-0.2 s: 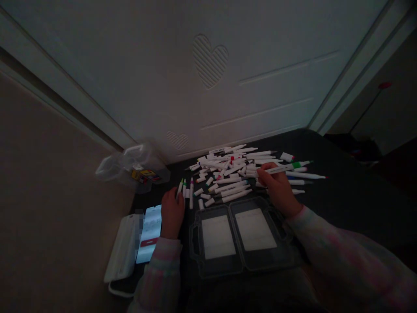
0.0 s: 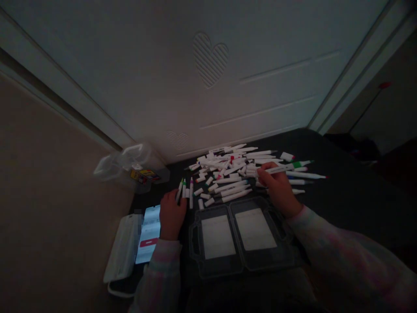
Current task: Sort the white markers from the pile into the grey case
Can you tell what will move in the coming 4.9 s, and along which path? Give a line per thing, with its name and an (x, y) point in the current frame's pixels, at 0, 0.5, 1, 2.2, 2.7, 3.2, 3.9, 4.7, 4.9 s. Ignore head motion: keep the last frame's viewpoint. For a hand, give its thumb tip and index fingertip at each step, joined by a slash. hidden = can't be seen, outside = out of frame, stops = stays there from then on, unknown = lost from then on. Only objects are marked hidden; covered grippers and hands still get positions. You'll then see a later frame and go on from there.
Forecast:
white marker with green band: (288, 167) (287, 167) (287, 167) (309, 157) (297, 158) stops
white marker with green tip: (184, 189) (184, 187) (184, 188) hidden hidden (186, 177) stops
left hand: (182, 198)/(179, 190) (183, 197)/(180, 189) (186, 197)/(184, 191) (204, 181)/(204, 173) (219, 173)/(222, 156) (218, 171)/(219, 164) (212, 178)/(216, 166) (197, 179)/(201, 179) (198, 176)/(203, 175)
right hand: (257, 170)/(261, 173) (257, 170)/(261, 173) (257, 170)/(262, 172) (275, 165)/(280, 171) (277, 161)/(279, 171) (278, 159)/(282, 170) (276, 158)/(279, 168) stops

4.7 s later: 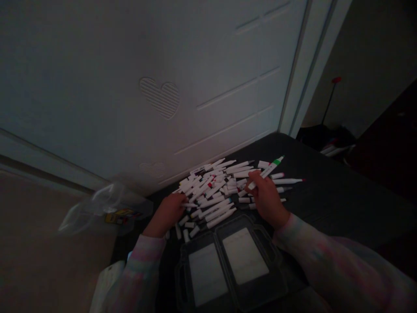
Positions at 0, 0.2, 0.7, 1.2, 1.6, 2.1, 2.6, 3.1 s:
white marker with red band: (204, 189) (204, 189) (202, 189) (201, 189) (200, 190) (197, 194) (194, 200) hidden
left hand: (180, 208)/(185, 206) (181, 204)/(186, 202) (203, 193)/(203, 190) (200, 197)/(197, 194) (192, 198)/(189, 197) (191, 202)/(191, 198) (183, 211)/(190, 204) (213, 194)/(212, 192)

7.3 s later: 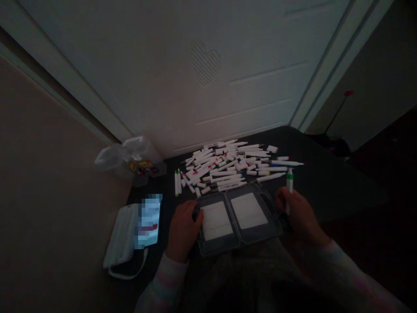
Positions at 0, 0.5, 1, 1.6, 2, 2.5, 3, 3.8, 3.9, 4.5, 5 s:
white marker with green band: (289, 188) (266, 145) (263, 149) (260, 151) (260, 151) (260, 150) (261, 150) (262, 150) (261, 150) (262, 149) (263, 153)
white marker cap: (206, 190) (206, 190) (204, 178) (206, 182) (208, 186) (212, 188) stops
left hand: (200, 210)/(198, 203) (206, 193)/(204, 192) (204, 183)/(202, 179) (207, 185)/(207, 180) (208, 190)/(208, 184) (198, 189)/(194, 194) (205, 193)/(200, 196) (200, 185)/(202, 184) (200, 186)/(203, 182) (201, 184)/(201, 179) (201, 187)/(204, 182)
right hand: (280, 187)/(279, 202) (259, 148)/(259, 161) (254, 153)/(252, 163) (253, 152)/(251, 163) (252, 153)/(251, 164) (252, 154)/(250, 164) (253, 153)/(251, 164) (254, 153)/(252, 162) (254, 153)/(251, 162) (257, 149)/(252, 161) (262, 143)/(258, 159)

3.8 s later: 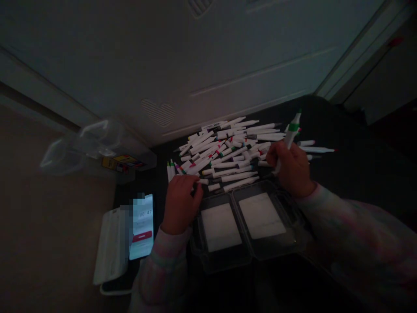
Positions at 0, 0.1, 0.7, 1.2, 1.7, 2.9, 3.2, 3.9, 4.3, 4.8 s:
white marker with green band: (289, 139) (289, 139) (291, 137) (291, 143) (291, 143) (283, 141) stops
white marker cap with yellow end: (203, 181) (203, 181) (200, 180) (202, 182) hidden (216, 169) (216, 172) (211, 181) (208, 186) (208, 186)
left hand: (199, 185)/(201, 182) (199, 185)/(202, 178) (201, 184)/(200, 177) (201, 186)/(204, 179) (202, 174)/(202, 168) (214, 174)/(214, 173) (215, 177)/(216, 175) (209, 172)/(206, 170) (213, 164)/(211, 164) (209, 167)/(210, 166)
right hand: (278, 143)/(270, 155) (278, 143)/(270, 155) (282, 137)/(272, 153) (290, 127)/(282, 151) (293, 127)/(280, 150) (278, 137)/(271, 153) (277, 138)/(271, 153) (271, 139)/(268, 158) (274, 138)/(267, 157) (275, 138)/(268, 159)

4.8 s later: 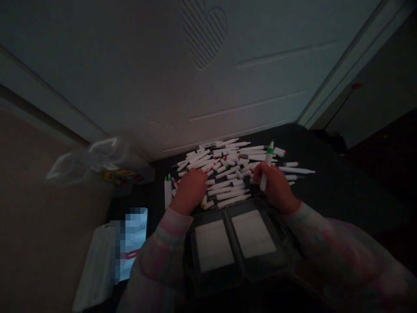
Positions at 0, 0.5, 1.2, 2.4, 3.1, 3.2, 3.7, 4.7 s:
white marker with green band: (267, 165) (267, 165) (267, 163) (251, 168) (258, 167) (259, 166) (262, 168) (266, 166)
left hand: (205, 183)/(206, 182) (222, 186)/(222, 180) (215, 178)/(215, 174) (213, 174)/(211, 173) (230, 194)/(230, 191) (229, 195)/(230, 192) (225, 194)/(229, 192) (221, 187)/(222, 185)
right hand: (262, 161)/(257, 178) (260, 162)/(256, 178) (261, 160)/(255, 174) (247, 171)/(249, 181) (251, 170)/(244, 178) (252, 171)/(244, 179) (255, 169)/(246, 177) (258, 166)/(252, 177)

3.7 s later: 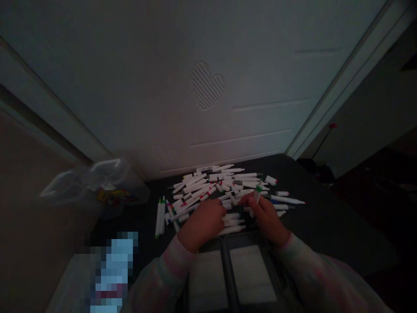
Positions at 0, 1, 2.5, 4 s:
white marker with green band: (256, 197) (260, 195) (276, 186) (276, 188)
left hand: (220, 221)/(224, 219) (216, 214)/(217, 212) (208, 201)/(209, 196) (175, 192)/(178, 191)
right hand: (249, 198)/(241, 204) (252, 195)/(246, 205) (275, 181)/(264, 191) (259, 195)/(263, 196)

